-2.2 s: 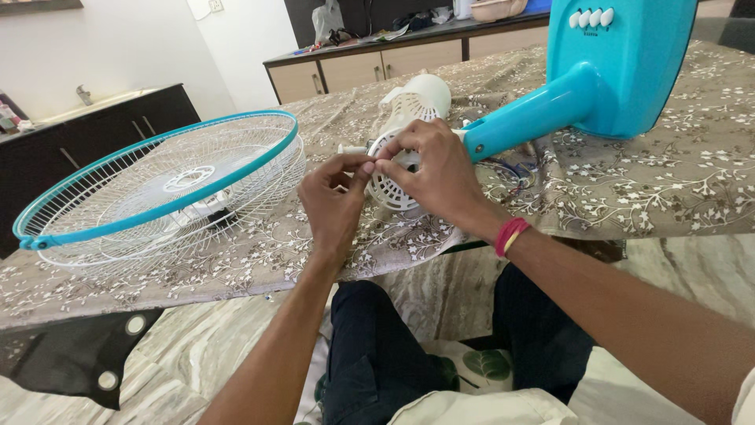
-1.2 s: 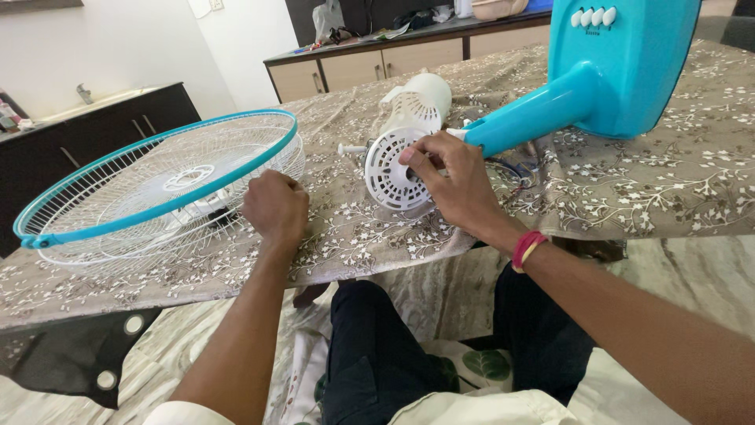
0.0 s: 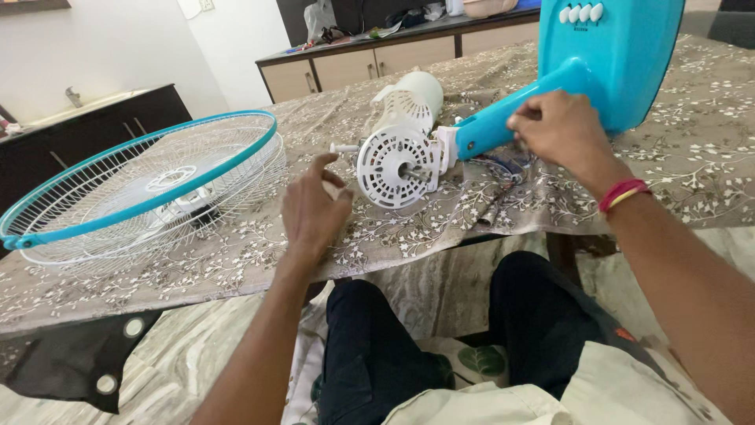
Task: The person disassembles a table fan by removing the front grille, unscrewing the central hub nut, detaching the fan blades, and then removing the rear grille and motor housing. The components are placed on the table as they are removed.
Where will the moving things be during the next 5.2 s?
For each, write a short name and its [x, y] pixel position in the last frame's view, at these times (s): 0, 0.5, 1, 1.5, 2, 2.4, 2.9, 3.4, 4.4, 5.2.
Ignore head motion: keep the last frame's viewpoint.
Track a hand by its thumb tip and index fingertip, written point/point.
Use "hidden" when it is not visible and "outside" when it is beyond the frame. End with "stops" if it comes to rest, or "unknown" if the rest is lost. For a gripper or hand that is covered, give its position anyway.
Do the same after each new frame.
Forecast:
small blue screwdriver: hidden hidden hidden hidden [530, 148] [470, 122] [391, 154] [395, 161] [431, 137] [426, 143]
left hand: [346, 192]/[335, 159] [402, 212]/[369, 121] [398, 196]/[372, 129] [379, 170]/[368, 138] [372, 161]/[358, 140] [367, 158]/[356, 149] [369, 163]/[370, 166] [370, 171]/[370, 175] [381, 182]/[358, 156] [381, 184]/[367, 142]
right hand: [508, 123]/[515, 126] [533, 161]/[528, 152] [531, 161]/[519, 157] [532, 162]/[542, 151] [534, 144]/[553, 139] [484, 93]/[483, 89] [400, 137]/[401, 132] [403, 139]/[398, 133] [435, 132]/[437, 122] [430, 141]/[431, 133]

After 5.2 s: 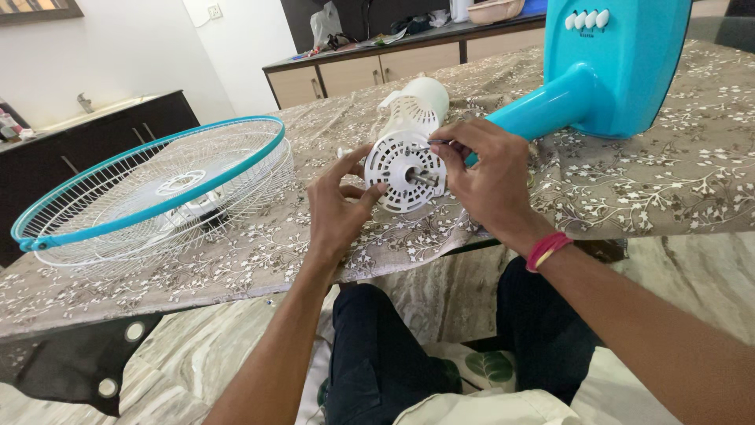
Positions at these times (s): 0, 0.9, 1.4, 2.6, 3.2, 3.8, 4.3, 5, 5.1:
right hand: [433, 145]/[434, 137] [432, 152]/[421, 154] [450, 151]/[424, 152] [431, 137]/[435, 131] [437, 135]/[455, 141] [450, 136]/[436, 125] [452, 144]/[440, 137] [449, 147]/[438, 142] [448, 147]/[437, 142]

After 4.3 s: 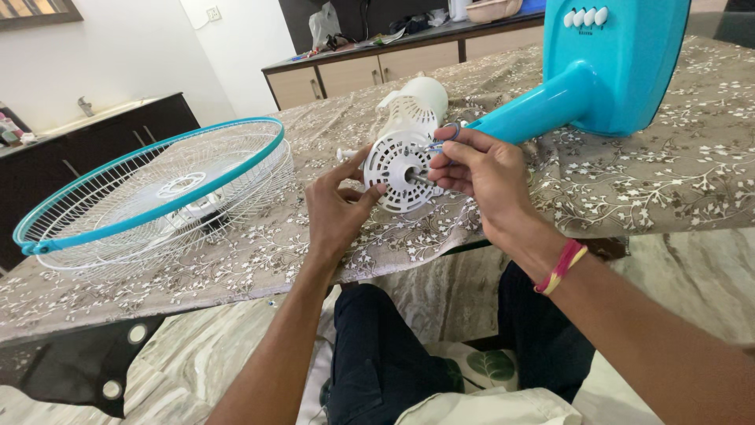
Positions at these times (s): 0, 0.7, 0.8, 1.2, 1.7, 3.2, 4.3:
right hand: [450, 145]/[439, 137] [448, 147]/[437, 143] [447, 147]/[436, 143] [445, 149]/[434, 145] [443, 149]/[434, 144] [440, 149]/[431, 143] [433, 157]/[428, 145]

